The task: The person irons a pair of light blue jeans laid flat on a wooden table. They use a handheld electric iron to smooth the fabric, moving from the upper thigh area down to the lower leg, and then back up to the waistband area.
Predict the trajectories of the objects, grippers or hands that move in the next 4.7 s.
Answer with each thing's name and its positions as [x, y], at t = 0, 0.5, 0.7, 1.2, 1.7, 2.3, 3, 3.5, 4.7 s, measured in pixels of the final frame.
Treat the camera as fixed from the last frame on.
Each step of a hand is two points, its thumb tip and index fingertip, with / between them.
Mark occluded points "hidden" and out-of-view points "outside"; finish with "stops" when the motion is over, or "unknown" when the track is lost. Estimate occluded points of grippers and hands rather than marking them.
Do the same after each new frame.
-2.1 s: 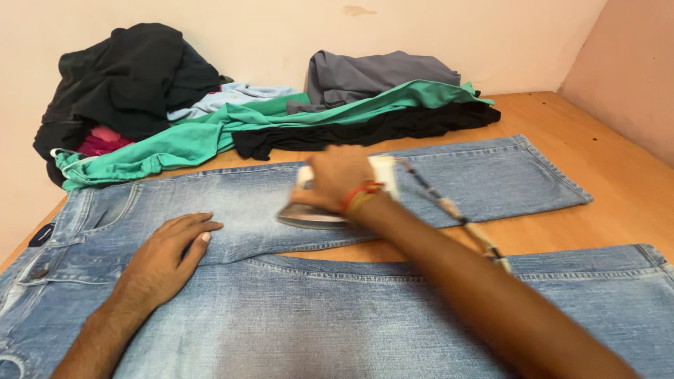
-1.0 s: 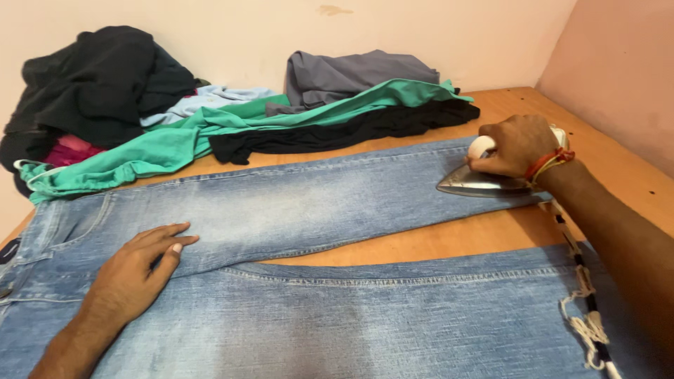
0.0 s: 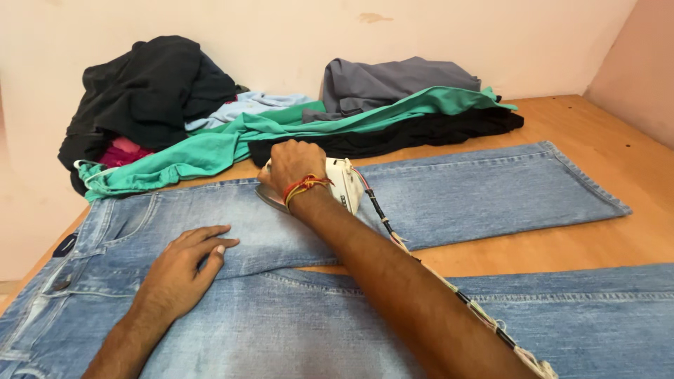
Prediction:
white and steel electric iron: [314, 189] [412, 179] [483, 165] [482, 167] [335, 171] [457, 157] [479, 176] [440, 186] [345, 227]
right hand: [264, 170]/[283, 167] [357, 173]/[390, 157] [441, 162]/[471, 142] [444, 159]/[472, 142] [287, 159]/[317, 151] [420, 152]/[442, 135] [446, 172]/[469, 159] [395, 176]/[430, 163] [295, 224]/[329, 200]

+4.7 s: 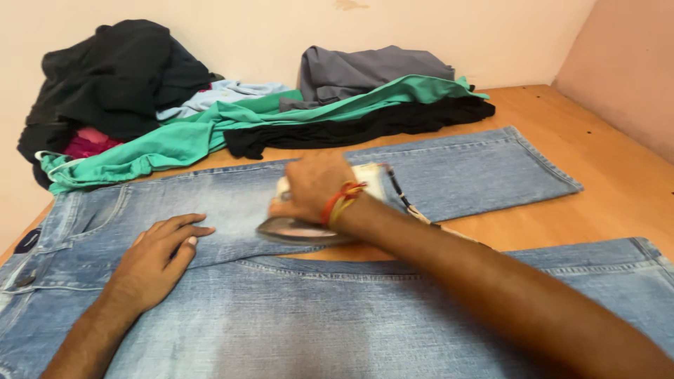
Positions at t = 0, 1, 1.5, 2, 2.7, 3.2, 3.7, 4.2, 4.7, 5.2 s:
white and steel electric iron: [322, 213] [290, 194] [221, 187] [193, 190] [149, 214] [145, 208] [110, 229] [148, 219] [176, 208] [164, 183]
left hand: [193, 246]/[209, 234] [49, 289]/[53, 255] [55, 297]/[57, 266] [56, 294]/[56, 266] [50, 284]/[49, 266] [57, 285]/[28, 258] [57, 287]/[23, 258] [59, 287]/[18, 258] [55, 288]/[30, 260] [52, 288]/[28, 260]
right hand: [271, 211]/[305, 186] [243, 190]/[263, 161] [158, 181]/[193, 156] [142, 195]/[163, 159] [101, 234]/[117, 188] [101, 226]/[120, 191] [53, 247]/[74, 202] [104, 241]/[115, 196] [120, 217]/[144, 177] [113, 193]/[137, 162]

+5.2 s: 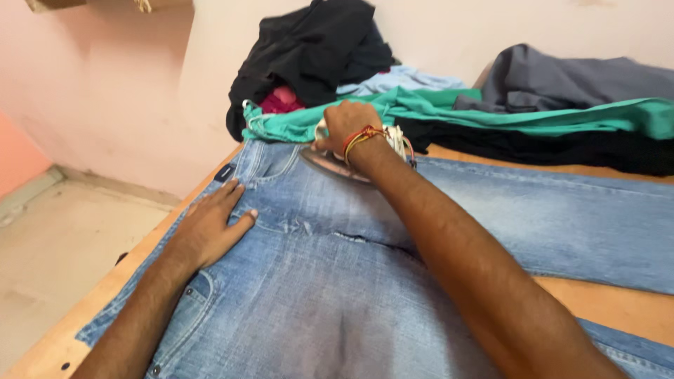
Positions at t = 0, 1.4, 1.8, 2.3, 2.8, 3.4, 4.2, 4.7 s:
white and steel electric iron: [352, 155] [376, 267] [284, 275] [336, 314] [300, 328] [255, 373] outside outside
left hand: [253, 216]/[240, 187] [253, 213]/[243, 188] [216, 184]/[237, 194] [237, 203]/[235, 198] [225, 195]/[234, 201] [227, 200]/[232, 199] [228, 202]/[235, 202] [243, 211]/[243, 203]
right hand: [313, 152]/[336, 129] [344, 252]/[361, 212] [238, 247]/[265, 224] [293, 284]/[324, 265] [259, 315]/[285, 280] [208, 364]/[238, 320] [218, 370]/[252, 333] outside/[230, 341]

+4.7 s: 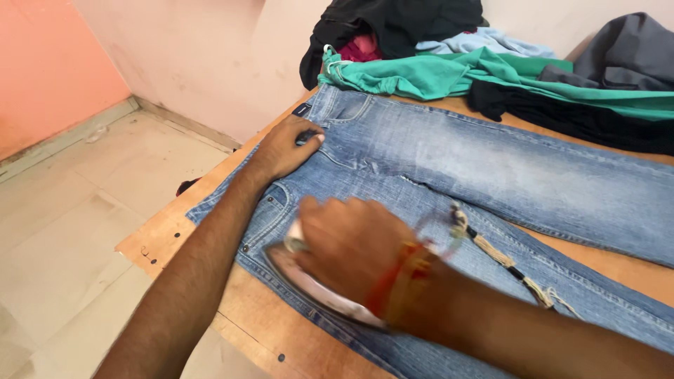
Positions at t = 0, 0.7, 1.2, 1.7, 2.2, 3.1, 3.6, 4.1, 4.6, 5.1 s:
white and steel electric iron: [333, 274] [400, 278] [436, 286] [366, 243] [431, 253] [398, 228] [385, 231] [389, 222] [422, 230] [359, 204]
left hand: [320, 140]/[319, 134] [324, 167]/[321, 135] [232, 263]/[245, 229] [252, 266]/[260, 221] [299, 217]/[304, 178] [299, 170]/[307, 157] [296, 146]/[283, 146] [313, 150]/[296, 144] [308, 139]/[299, 130] [312, 146]/[293, 127]
right hand: [290, 254]/[318, 231] [359, 255]/[393, 222] [389, 261]/[424, 231] [328, 219]/[353, 195] [393, 224]/[428, 201] [364, 204]/[392, 180] [356, 196]/[379, 185] [359, 188]/[387, 171] [383, 197]/[413, 182] [330, 177]/[352, 159]

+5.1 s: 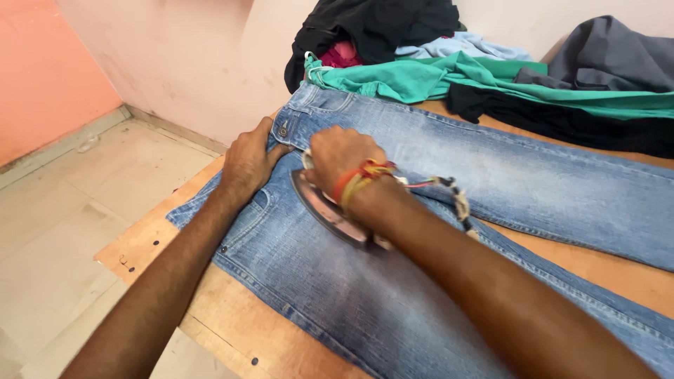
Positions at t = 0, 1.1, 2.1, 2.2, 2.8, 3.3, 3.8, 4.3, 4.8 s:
white and steel electric iron: [337, 203] [341, 237] [361, 311] [357, 309] [311, 280] [301, 269] [321, 210] [320, 207] [351, 218]
left hand: [292, 146]/[274, 127] [294, 150]/[276, 131] [292, 152]/[277, 126] [292, 151]/[275, 129] [294, 150]/[277, 131] [290, 150]/[274, 127] [289, 148]/[284, 141] [285, 148]/[280, 145] [282, 151]/[277, 148]
right hand: [307, 177]/[329, 158] [310, 209]/[327, 195] [327, 299]/[353, 265] [307, 297]/[340, 257] [273, 262]/[307, 235] [269, 238]/[296, 219] [291, 182]/[312, 163] [291, 183]/[315, 162] [316, 189]/[343, 172]

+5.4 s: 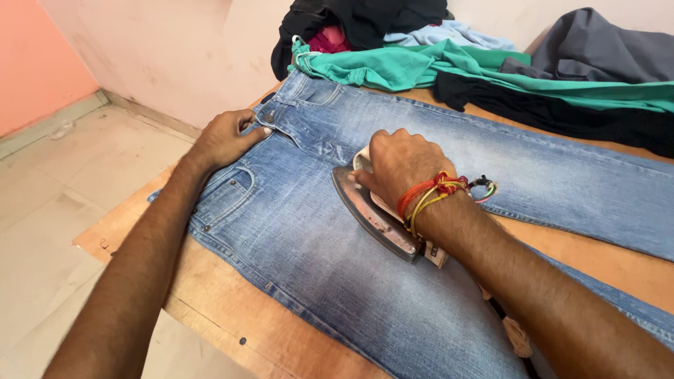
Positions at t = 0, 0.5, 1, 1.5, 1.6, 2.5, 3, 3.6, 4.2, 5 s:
white and steel electric iron: [386, 207] [395, 237] [435, 339] [410, 332] [384, 314] [433, 298] [516, 313] [372, 200] [370, 198] [344, 186]
right hand: [356, 180]/[389, 168] [365, 210]/[396, 197] [390, 318]/[437, 295] [362, 305]/[409, 280] [338, 291]/[384, 270] [397, 270]/[431, 251] [481, 282]/[517, 263] [340, 170]/[373, 157] [343, 170]/[374, 153] [300, 154]/[338, 149]

